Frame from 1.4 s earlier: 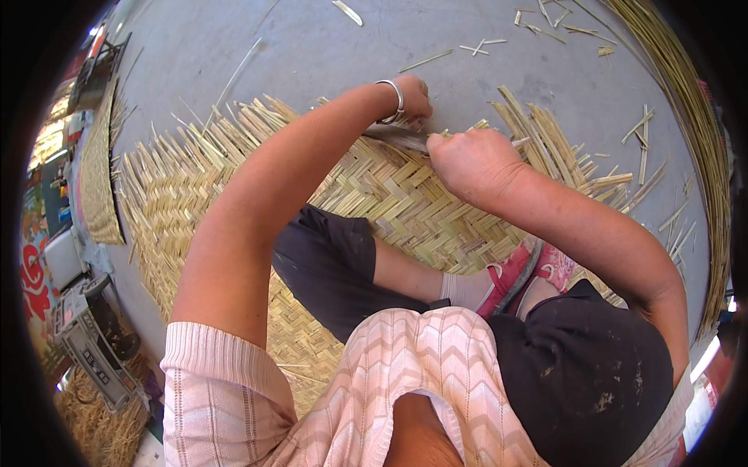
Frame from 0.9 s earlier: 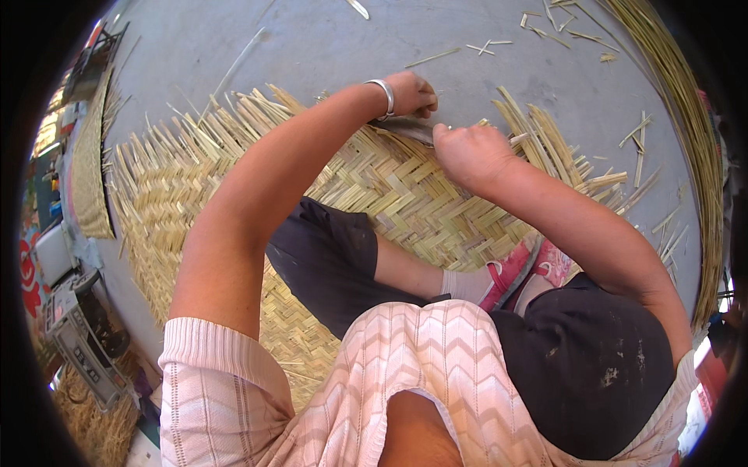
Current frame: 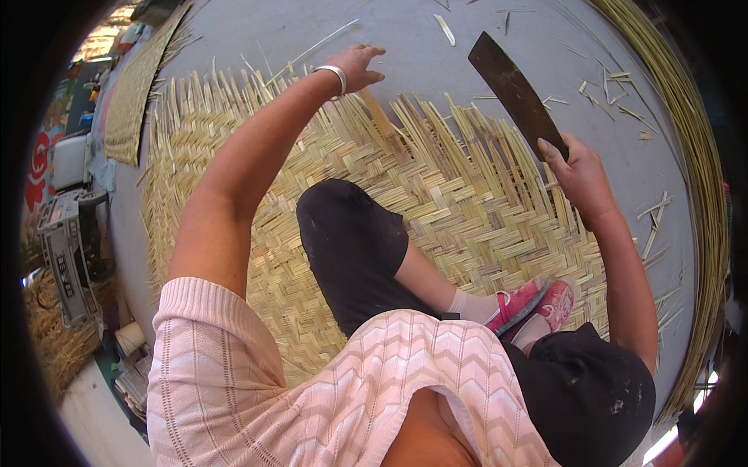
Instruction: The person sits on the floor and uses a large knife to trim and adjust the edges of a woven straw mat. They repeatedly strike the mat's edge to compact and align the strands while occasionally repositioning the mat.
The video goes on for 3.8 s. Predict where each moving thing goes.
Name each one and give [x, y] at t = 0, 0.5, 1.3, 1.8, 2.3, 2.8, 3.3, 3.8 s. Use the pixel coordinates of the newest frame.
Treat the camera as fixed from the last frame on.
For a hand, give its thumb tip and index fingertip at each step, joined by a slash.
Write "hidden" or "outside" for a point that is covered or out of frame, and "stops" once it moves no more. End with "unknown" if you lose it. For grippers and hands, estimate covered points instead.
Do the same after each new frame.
large flat-bladed knife: [519, 97] [457, 188] [447, 156] [412, 109] [412, 112] [396, 114] [399, 112] [409, 102]
thick straw piece: [375, 111] [384, 123] [344, 52] [344, 43] [347, 50] [399, 52] [399, 53] [387, 55]
left hand: [380, 77]/[380, 51] [394, 112]/[375, 106] [381, 109]/[377, 92] [379, 94]/[377, 80] [409, 82]/[400, 79] [384, 85]/[364, 84] [374, 95]/[373, 93] outside
right hand: [541, 142]/[549, 148] [502, 220]/[512, 220] [506, 192]/[491, 165] [475, 131]/[455, 110] [471, 128]/[459, 115] [467, 130]/[445, 112] [455, 124]/[444, 110] [464, 126]/[454, 110]

